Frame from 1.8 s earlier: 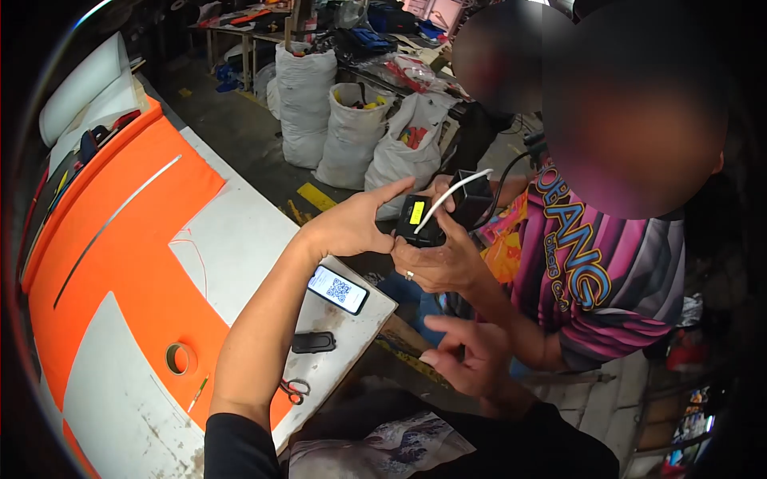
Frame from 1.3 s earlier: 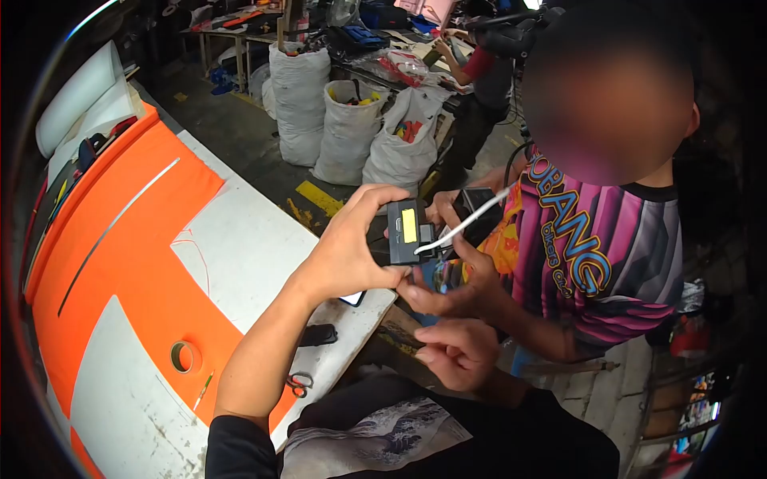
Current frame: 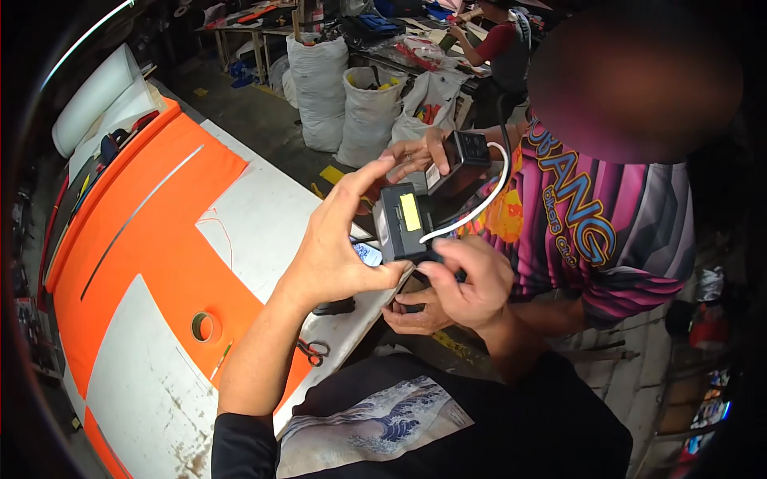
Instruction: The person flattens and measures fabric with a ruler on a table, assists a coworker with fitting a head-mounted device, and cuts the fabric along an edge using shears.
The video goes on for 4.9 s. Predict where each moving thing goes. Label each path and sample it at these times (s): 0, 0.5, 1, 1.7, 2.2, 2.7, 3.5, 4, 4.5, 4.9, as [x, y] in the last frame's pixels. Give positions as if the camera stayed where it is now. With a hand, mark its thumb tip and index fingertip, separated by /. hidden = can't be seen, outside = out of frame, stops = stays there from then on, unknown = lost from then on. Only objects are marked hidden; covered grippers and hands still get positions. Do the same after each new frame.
black-handled fabric shears: [307, 350] [307, 350] [307, 350] [307, 350] [307, 350] [297, 354] [283, 359] [276, 358] [279, 356] [227, 264]
black electronic box with yellow label and cables: [403, 223] [411, 183] [413, 183] [413, 180] [412, 184] [426, 175] [370, 221] stops
left hand: [398, 264]/[389, 161] [397, 145]/[406, 176] [402, 145]/[401, 181] [410, 138]/[399, 178] [407, 149]/[399, 183] [430, 154]/[402, 178] [257, 339]/[244, 329] [272, 415]/[256, 409] [199, 379]/[183, 383] [203, 368]/[179, 377]
right hand: [421, 267]/[439, 233] [432, 190]/[431, 165] [418, 194]/[422, 161] [411, 197]/[418, 163] [411, 198]/[417, 167] [429, 362]/[418, 333] [319, 373]/[315, 364] [308, 370]/[303, 363] [306, 368]/[297, 351] [237, 273]/[243, 266]

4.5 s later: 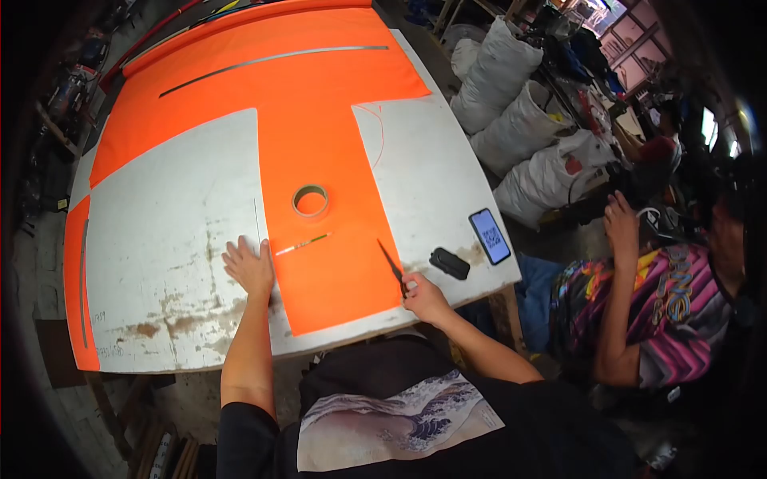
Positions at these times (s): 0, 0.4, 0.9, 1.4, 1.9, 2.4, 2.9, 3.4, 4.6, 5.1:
black-handled fabric shears: [397, 272] [394, 165] [360, 113] [362, 94] [415, 126] [409, 349] [467, 444] outside [585, 400] [606, 312]
right hand: [404, 299]/[404, 278] [396, 173]/[399, 172] [360, 114]/[363, 119] [368, 88]/[374, 93] [426, 130]/[415, 142] [417, 381]/[421, 363] [449, 456]/[455, 460] outside [575, 406]/[577, 412] [603, 316]/[604, 318]

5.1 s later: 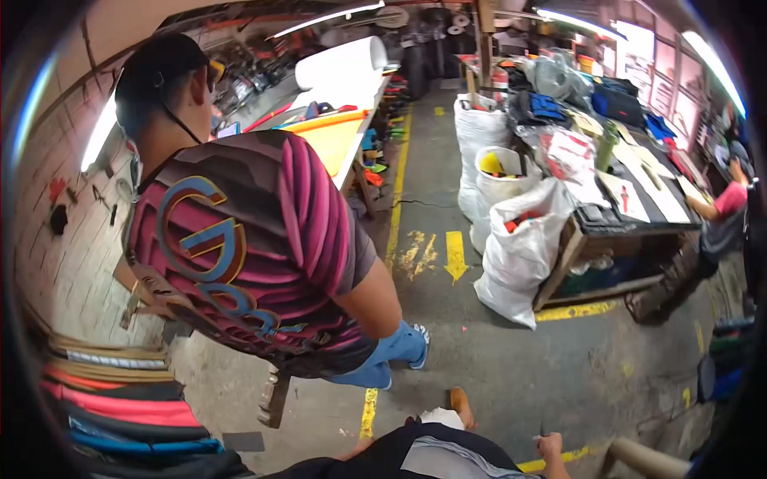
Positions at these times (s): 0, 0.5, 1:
black-handled fabric shears: [542, 432] [522, 323] [459, 220]
left hand: [380, 442]/[368, 434] [416, 375]/[411, 374] [434, 345]/[428, 350]
right hand: [537, 438]/[539, 442] [523, 334]/[527, 330] [466, 223]/[462, 223]

